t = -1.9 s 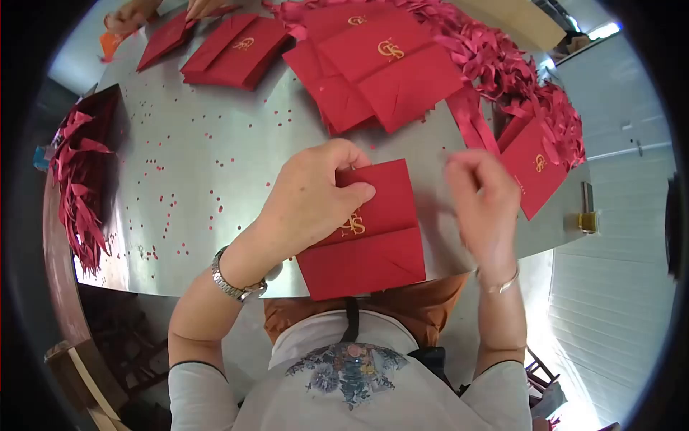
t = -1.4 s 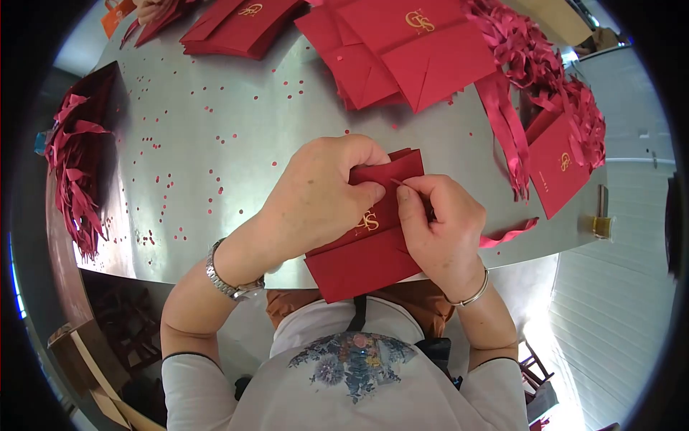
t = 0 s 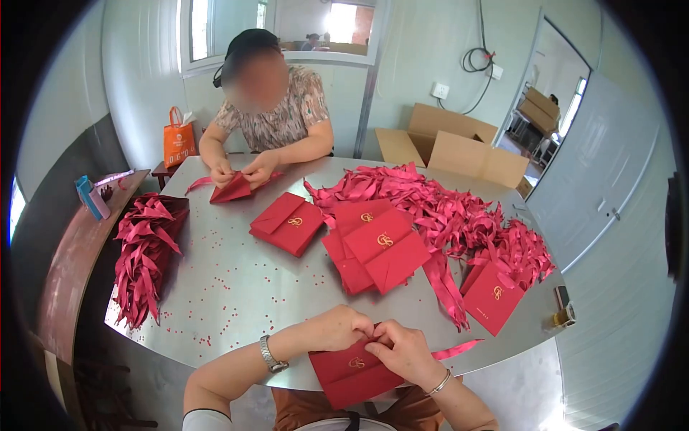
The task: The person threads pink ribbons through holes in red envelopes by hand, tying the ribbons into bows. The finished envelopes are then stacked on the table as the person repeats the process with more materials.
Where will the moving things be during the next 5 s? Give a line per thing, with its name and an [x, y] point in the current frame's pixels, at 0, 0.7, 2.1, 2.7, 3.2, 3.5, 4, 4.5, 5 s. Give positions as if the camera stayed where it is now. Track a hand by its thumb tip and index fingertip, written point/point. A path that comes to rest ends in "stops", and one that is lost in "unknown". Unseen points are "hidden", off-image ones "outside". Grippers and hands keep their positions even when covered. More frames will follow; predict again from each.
pink satin ribbon: [441, 354] [437, 358] [392, 332] stops
left hand: [366, 340]/[369, 336] [354, 342]/[357, 340] [338, 348]/[329, 342] [336, 349]/[328, 342] [339, 349]/[331, 339] stops
right hand: [368, 347]/[378, 335] [363, 353]/[372, 345] [412, 347]/[430, 326] [441, 400]/[449, 395] [436, 393]/[448, 388] [425, 392]/[438, 383] [424, 393]/[439, 384] stops

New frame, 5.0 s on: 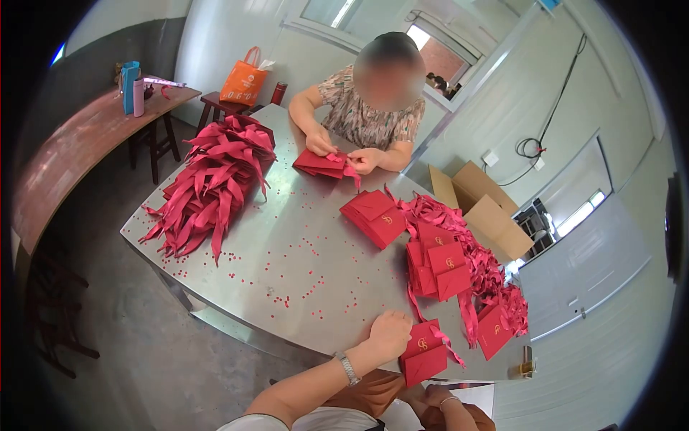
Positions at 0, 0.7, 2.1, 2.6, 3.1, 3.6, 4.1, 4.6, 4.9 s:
red paper gift bag with gold logo: [424, 351] [425, 353] [426, 352] [423, 351] [429, 350] [443, 351] stops
pink satin ribbon: [438, 333] [438, 333] [438, 333] [442, 337] [457, 342] [470, 338] [451, 340] stops
left hand: [409, 337]/[403, 328] [408, 338]/[403, 329] [406, 337]/[403, 329] [406, 335]/[404, 328] [414, 331]/[412, 325] [434, 328]/[432, 325] [431, 334]/[430, 330] stops
right hand: [416, 399]/[428, 396] [421, 398]/[432, 394] [432, 402]/[438, 398] [472, 366]/[474, 359] [473, 383]/[472, 372] [484, 352]/[485, 346] [442, 342]/[444, 339] [439, 339]/[439, 339] [437, 339]/[438, 341]

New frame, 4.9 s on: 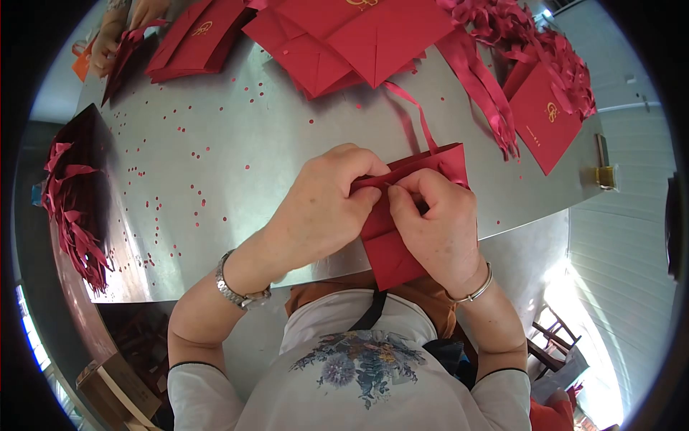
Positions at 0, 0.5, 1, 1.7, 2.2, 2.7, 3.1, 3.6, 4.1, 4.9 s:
red paper gift bag with gold logo: [407, 215] [429, 170] [427, 157] [442, 173] [423, 171] [423, 173] [422, 199] [418, 211] [412, 219] [482, 215]
pink satin ribbon: [447, 165] [442, 141] [437, 130] [460, 147] [430, 202] [369, 146] [384, 170] [360, 157] [356, 200] [365, 96]
pink satin ribbon: hidden hidden hidden hidden hidden hidden hidden [496, 90] [489, 85] [558, 127]
left hand: [370, 189]/[377, 173] [364, 184]/[371, 170] [363, 183]/[365, 171] [375, 180]/[384, 176] [357, 167]/[363, 166] [277, 89]/[275, 85] [385, 131]/[394, 106] [433, 163]/[449, 153] [426, 179]/[433, 162] [391, 205]/[436, 208]
right hand: [394, 187]/[402, 189] [388, 190]/[399, 192] [388, 180]/[401, 182] [392, 197]/[409, 189] [418, 231]/[474, 166] [417, 237]/[442, 187] [407, 263]/[435, 216] [507, 140]/[514, 133] [504, 140]/[510, 138] [578, 176]/[582, 158]

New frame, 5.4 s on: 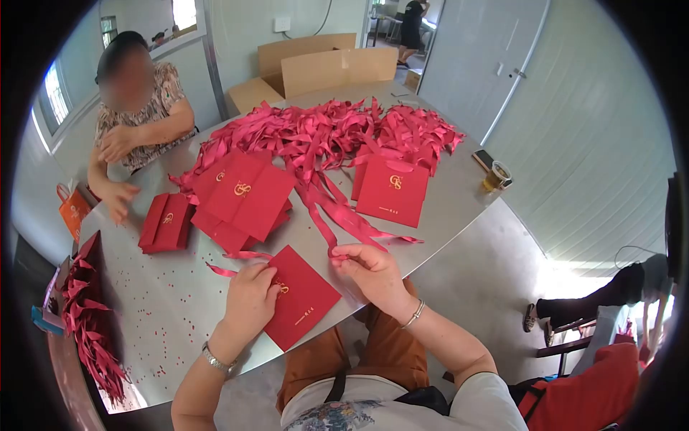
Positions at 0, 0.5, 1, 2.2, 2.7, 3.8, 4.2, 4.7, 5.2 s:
red paper gift bag with gold logo: [293, 296] [289, 292] [285, 300] [288, 314] [288, 315] [275, 308] [279, 301] [296, 303] [291, 309]
pink satin ribbon: [239, 259] [220, 271] [232, 268] [236, 267] [257, 267] [239, 268] [242, 263] [259, 260] [259, 264]
pink satin ribbon: [321, 224] [298, 238] [293, 242] [287, 242] [292, 243] [307, 255] [315, 252] [290, 270] [308, 274]
left hand: [274, 287]/[274, 272] [273, 272]/[265, 257] [270, 281]/[274, 272] [273, 288]/[279, 283] [235, 264]/[237, 262] [239, 304]/[232, 298] [243, 293]/[237, 288] [262, 292]/[258, 284] [263, 301]/[263, 293]
right hand: [341, 264]/[337, 241] [315, 270]/[315, 258] [285, 276]/[288, 274] [285, 292]/[284, 275] [301, 288]/[297, 268] [347, 242]/[347, 234] [378, 255]/[362, 229] [310, 284]/[305, 282] [279, 299]/[282, 295]

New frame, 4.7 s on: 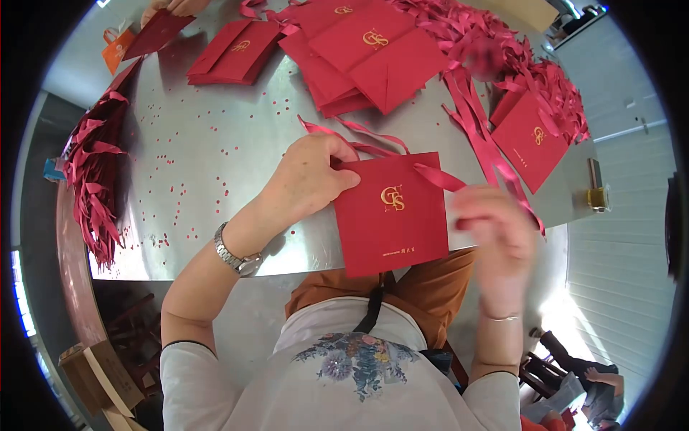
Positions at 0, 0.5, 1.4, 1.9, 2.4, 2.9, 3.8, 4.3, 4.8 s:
red paper gift bag with gold logo: [392, 213] [381, 217] [387, 211] [388, 209] [391, 209] [391, 205] [387, 170] stops
pink satin ribbon: [366, 135] [364, 140] [356, 144] [355, 139] [359, 140] [354, 148] [316, 129] [343, 127] [320, 120]
pink satin ribbon: [444, 181] [423, 181] [410, 173] [413, 171] [418, 167] [407, 167] [357, 163] [363, 153] [348, 153]
left hand: [352, 179]/[348, 165] [347, 192]/[351, 181] [345, 189]/[345, 181] [342, 186]/[346, 177] [348, 185]/[353, 178] [340, 197]/[347, 194] [264, 120]/[266, 116] [324, 138]/[326, 129] [290, 112]/[289, 114]
right hand: [467, 220]/[459, 212] [372, 199]/[378, 195] [363, 188]/[372, 190] [364, 186]/[370, 187] [366, 184]/[372, 172] [346, 209]/[359, 194] [387, 230]/[407, 179] stops

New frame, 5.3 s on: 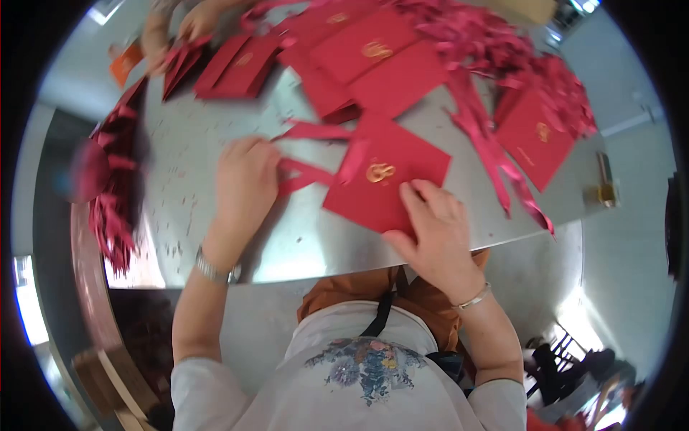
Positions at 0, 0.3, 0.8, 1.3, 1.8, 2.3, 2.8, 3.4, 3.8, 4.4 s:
red paper gift bag with gold logo: [386, 179] [397, 180] [478, 198] [537, 135] [559, 116] [553, 113] [560, 121] [570, 139] stops
pink satin ribbon: [310, 162] [337, 138] [449, 97] hidden hidden hidden hidden hidden hidden hidden
pink satin ribbon: [351, 159] [381, 164] [503, 175] [562, 116] [579, 101] [572, 96] [577, 101] [587, 120] stops
stack of red gift bags with ribbon handles: [539, 133] [539, 133] [539, 133] [553, 128] [565, 113] [548, 109] [562, 116] [573, 133] stops
red paper gift bag with gold logo: [380, 62] [380, 62] [380, 62] [380, 62] [380, 62] [380, 62] [380, 62] [399, 83] [402, 110] [395, 123]
pink satin ribbon: [512, 175] [512, 175] [512, 175] [512, 175] [512, 175] [512, 175] [512, 175] [494, 159] [506, 149] [524, 111]
left hand: [273, 155]/[275, 155] [346, 198]/[327, 188] [373, 167]/[371, 158] [520, 116]/[501, 89] [543, 99]/[539, 86] [545, 99]/[538, 87] [559, 105]/[547, 90] [409, 66]/[410, 39] [385, 87]/[390, 53] [361, 108]/[358, 85]
right hand: [391, 235]/[407, 186] [396, 240]/[415, 194] [511, 198]/[524, 166] [557, 156]/[577, 152] [568, 136]/[584, 129] [589, 91]/[577, 94] [592, 122]/[584, 118] [533, 187]/[536, 166] [550, 180]/[546, 170] [569, 130]/[562, 120]

